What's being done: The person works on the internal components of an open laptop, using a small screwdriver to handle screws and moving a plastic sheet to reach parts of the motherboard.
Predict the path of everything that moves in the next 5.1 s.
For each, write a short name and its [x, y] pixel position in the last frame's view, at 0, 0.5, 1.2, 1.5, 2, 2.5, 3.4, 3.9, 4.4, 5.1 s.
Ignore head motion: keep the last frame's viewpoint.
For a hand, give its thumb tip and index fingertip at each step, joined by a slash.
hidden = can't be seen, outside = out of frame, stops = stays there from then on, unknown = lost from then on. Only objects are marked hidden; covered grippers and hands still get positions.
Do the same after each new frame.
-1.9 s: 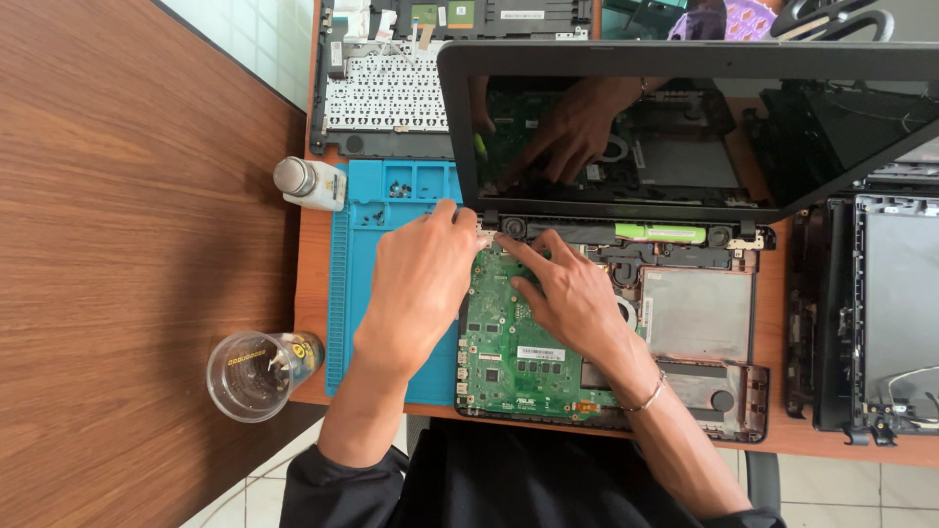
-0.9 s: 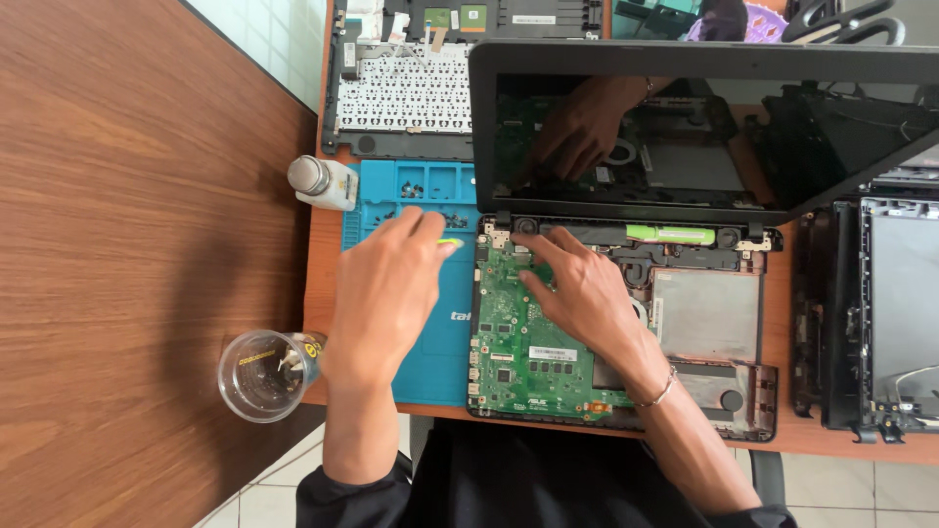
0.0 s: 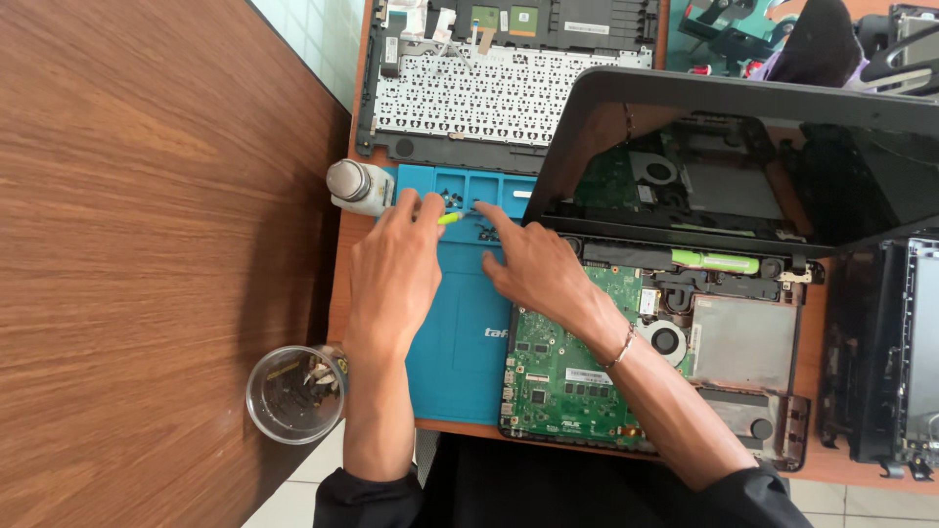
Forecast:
small green screwdriver: [450, 219] [443, 225] [480, 256] [502, 270] [515, 268] [519, 262] [522, 264] [525, 262] stops
left hand: [437, 226]/[431, 217] [431, 233]/[424, 227] [474, 268]/[460, 266] [491, 279]/[482, 276] [507, 275]/[496, 276] [509, 268]/[505, 265] [512, 267]/[499, 275] [515, 268]/[500, 273] [515, 268]/[504, 270] [521, 264]/[509, 270]
right hand: [489, 259]/[484, 203] [491, 256]/[486, 205] [550, 288]/[556, 254] [553, 294]/[557, 260] stops

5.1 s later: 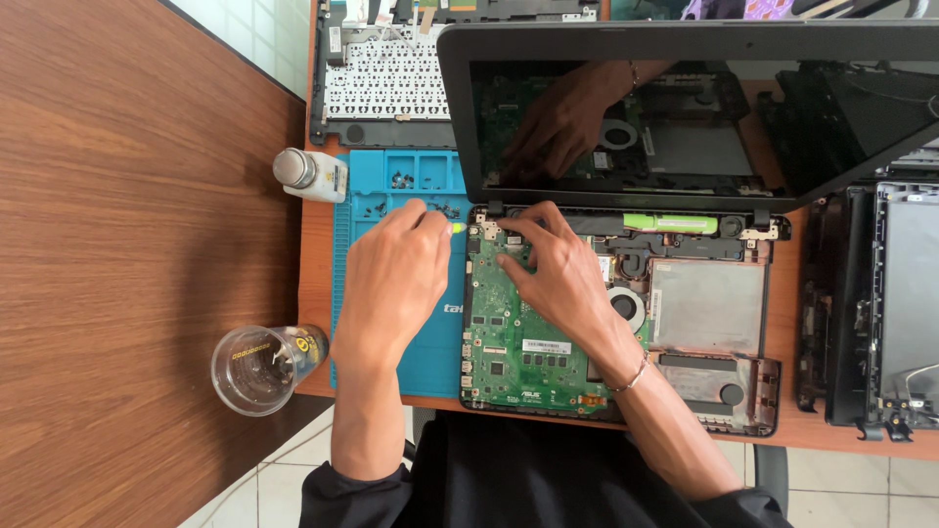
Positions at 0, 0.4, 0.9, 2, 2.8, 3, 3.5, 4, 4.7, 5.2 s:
small green screwdriver: [456, 227] [460, 234] [460, 242] [461, 251] [407, 269] [423, 267] [422, 272] [419, 272] [409, 273] [469, 278]
open laptop with exposed motherboard: [627, 217] [627, 217] [627, 217] [627, 217] [627, 217] [620, 217] [618, 220] [618, 221] [601, 221] [599, 221]
left hand: [446, 230]/[437, 237] [452, 235]/[440, 246] [449, 242]/[440, 250] [450, 250]/[438, 259] [396, 290]/[425, 298] [408, 286]/[435, 299] [407, 288]/[437, 304] [403, 291]/[433, 301] [395, 288]/[418, 300] [458, 289]/[460, 297]
right hand: [500, 261]/[501, 225] [500, 265]/[506, 227] [517, 256]/[521, 248] [528, 266]/[528, 254] [739, 295]/[770, 262] [732, 295]/[794, 252] [730, 310]/[788, 251] [738, 314]/[796, 251] [726, 320]/[780, 251] [736, 302]/[776, 250]

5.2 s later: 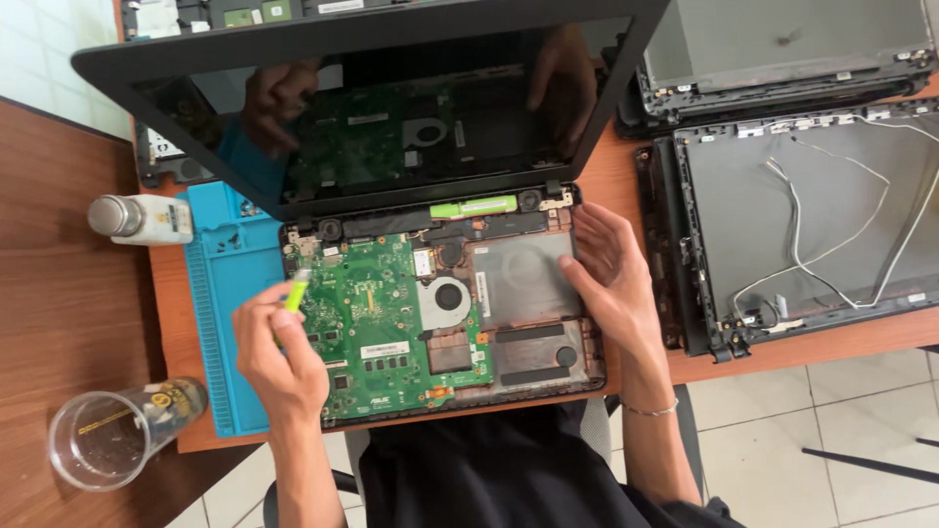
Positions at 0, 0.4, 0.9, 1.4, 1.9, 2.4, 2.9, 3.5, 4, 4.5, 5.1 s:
small green screwdriver: [296, 293] [452, 253] [545, 198] [552, 195] hidden hidden hidden hidden hidden hidden hidden
left hand: [281, 307]/[296, 313] [445, 263]/[437, 249] [530, 204]/[529, 194] [541, 201]/[537, 190] [559, 186]/[574, 176] [567, 186]/[570, 182] [557, 189]/[564, 172] [569, 189]/[564, 181] [558, 189]/[563, 178] [556, 188]/[561, 180] [566, 195]/[573, 181]
right hand: [560, 258]/[585, 203] [559, 231]/[568, 195] [562, 224]/[573, 193] [561, 223]/[574, 193] [565, 214]/[580, 178] [563, 223]/[576, 190] [560, 209]/[574, 173] [563, 225]/[577, 195] stops

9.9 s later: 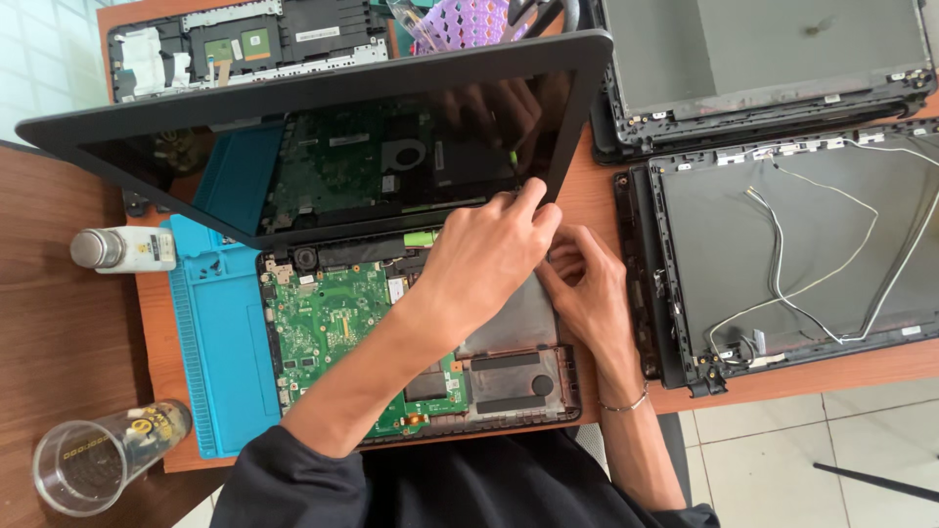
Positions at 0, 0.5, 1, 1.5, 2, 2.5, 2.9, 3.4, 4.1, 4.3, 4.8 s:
left hand: [522, 237]/[526, 226] [541, 235]/[520, 227] [533, 245]/[517, 226] [531, 236]/[514, 227] [512, 232]/[506, 227] [516, 233]/[507, 229] [521, 231]/[508, 228] [528, 232]/[528, 223] [513, 226]/[511, 222] stops

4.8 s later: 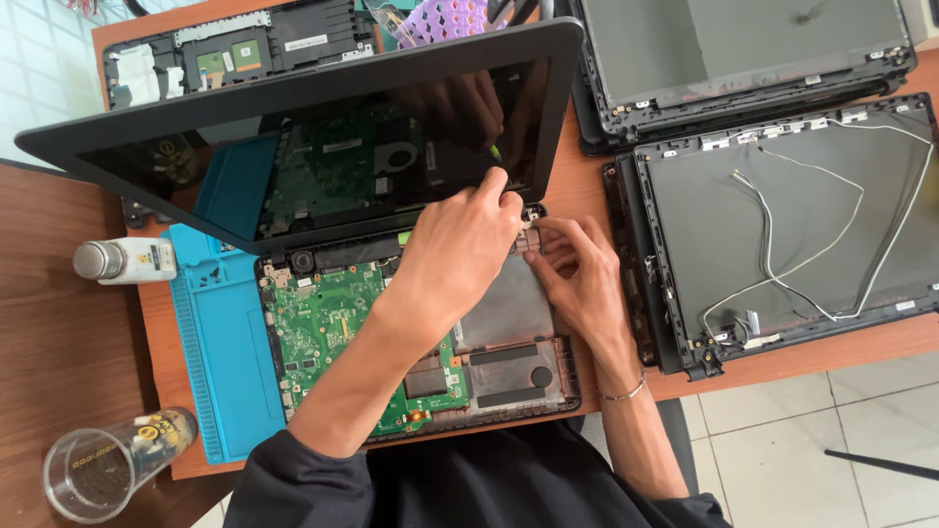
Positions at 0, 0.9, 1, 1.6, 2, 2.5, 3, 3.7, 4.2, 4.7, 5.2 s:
small green screwdriver: hidden hidden hidden hidden [408, 263] [266, 316] [166, 321] [150, 314] [159, 306] [181, 300] [174, 311]
left hand: [504, 217]/[497, 218] [515, 222]/[513, 212] [512, 231]/[514, 210] [503, 228]/[492, 219] [410, 268]/[395, 258] [267, 320]/[255, 311] [162, 334]/[151, 323] [147, 329]/[139, 319] [155, 319]/[146, 309] [180, 310]/[170, 300] [170, 329]/[158, 317]
right hand: [523, 254]/[534, 219] [526, 256]/[535, 229] [525, 255]/[534, 228] [522, 256]/[530, 224] [505, 262]/[514, 227] [391, 313]/[386, 275] [264, 318]/[237, 262] [238, 306]/[214, 248] [248, 327]/[239, 268] [249, 307]/[230, 245] [242, 311]/[231, 248]

